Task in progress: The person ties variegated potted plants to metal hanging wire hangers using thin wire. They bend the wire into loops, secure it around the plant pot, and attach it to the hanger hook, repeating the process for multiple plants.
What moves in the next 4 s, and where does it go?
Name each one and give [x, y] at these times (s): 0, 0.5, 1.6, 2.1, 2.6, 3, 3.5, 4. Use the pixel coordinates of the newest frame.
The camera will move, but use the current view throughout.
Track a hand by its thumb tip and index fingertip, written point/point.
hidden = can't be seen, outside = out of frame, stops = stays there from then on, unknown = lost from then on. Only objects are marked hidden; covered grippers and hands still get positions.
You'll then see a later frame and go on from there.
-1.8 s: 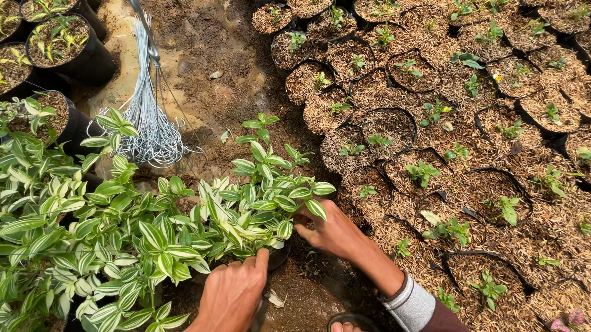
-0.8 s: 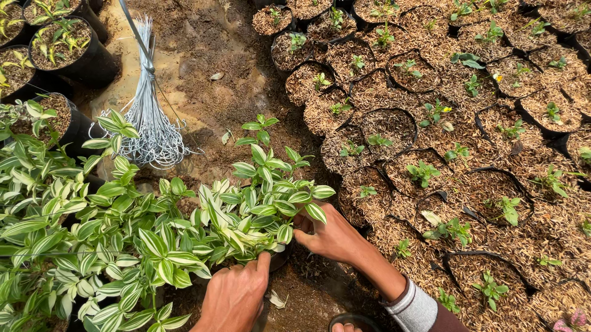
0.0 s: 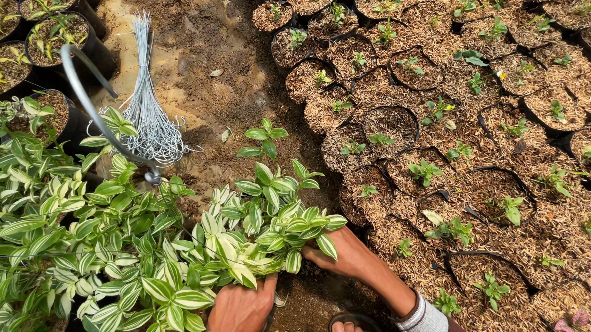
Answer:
variegated potted plant: [263, 231] [262, 231] [268, 213] [266, 212] [258, 215] [259, 224] [266, 221] [269, 216]
metal wire hanger with hook: [152, 173] [155, 172] [125, 120] [95, 116] [44, 122] [25, 150] [47, 161] [85, 164]
left hand: [257, 291]/[268, 259] [256, 294]/[267, 256] [233, 273]/[243, 238] [227, 270]/[237, 251] [238, 237]/[247, 219] [234, 238]/[239, 223] [236, 248]/[243, 228] [253, 258]/[251, 239]
right hand: [307, 252]/[303, 237] [307, 251]/[302, 236] [301, 242]/[302, 228] [295, 240]/[292, 226] [287, 249]/[290, 239] [283, 254]/[281, 241] [284, 264]/[279, 250] [292, 256]/[295, 223]

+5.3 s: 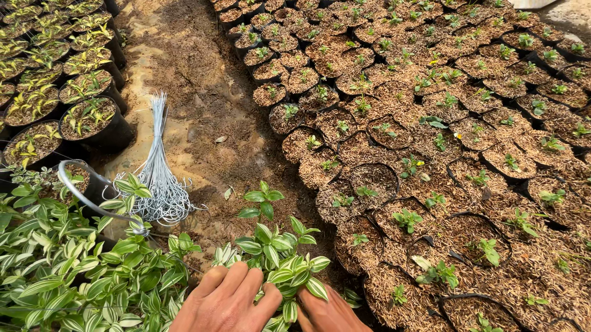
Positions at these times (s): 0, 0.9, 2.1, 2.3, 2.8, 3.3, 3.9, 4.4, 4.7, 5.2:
variegated potted plant: [275, 263] [275, 261] outside [187, 323] [198, 314] [207, 323] [202, 314] [204, 307] [169, 302] [216, 237]
metal wire hanger with hook: [139, 228] [146, 230] [185, 201] [146, 198] [128, 201] [140, 211] [136, 211] [137, 211] [109, 203] [243, 223]
variegated potted plant with wire hanger: [97, 281] [97, 281] [97, 281] [97, 281] [97, 281] [97, 281] [97, 281] [138, 268] [81, 303] [93, 305]
left hand: [261, 305]/[261, 292] [259, 304]/[260, 289] [71, 261]/outside [98, 242]/[72, 235] [123, 250]/[106, 233] outside outside outside outside outside
right hand: [298, 308]/[295, 284] [299, 312]/[296, 282] [178, 196]/[169, 198] [110, 173]/[112, 173] [127, 163]/[143, 179] [146, 179]/[165, 195] [140, 180]/[159, 195] [142, 181]/[163, 194] [116, 166]/[144, 185] [244, 211]/[254, 225]

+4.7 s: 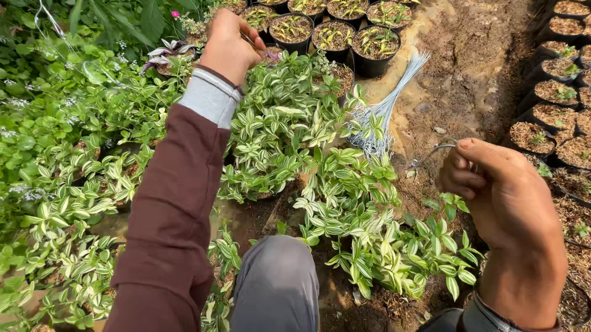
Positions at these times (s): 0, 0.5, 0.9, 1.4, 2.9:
variegated potted plant: [406, 251] [448, 234] [508, 290] outside hidden
metal wire hanger with hook: [427, 157] [482, 251] hidden hidden hidden
variegated potted plant with wire hanger: [272, 148] [294, 165] [289, 167] [277, 144] [179, 185]
left hand: [232, 17]/[238, 24] [248, 104]/[239, 119] [240, 95]/[246, 107] unknown
right hand: [465, 144]/[469, 174] [492, 244]/[491, 262] outside outside unknown

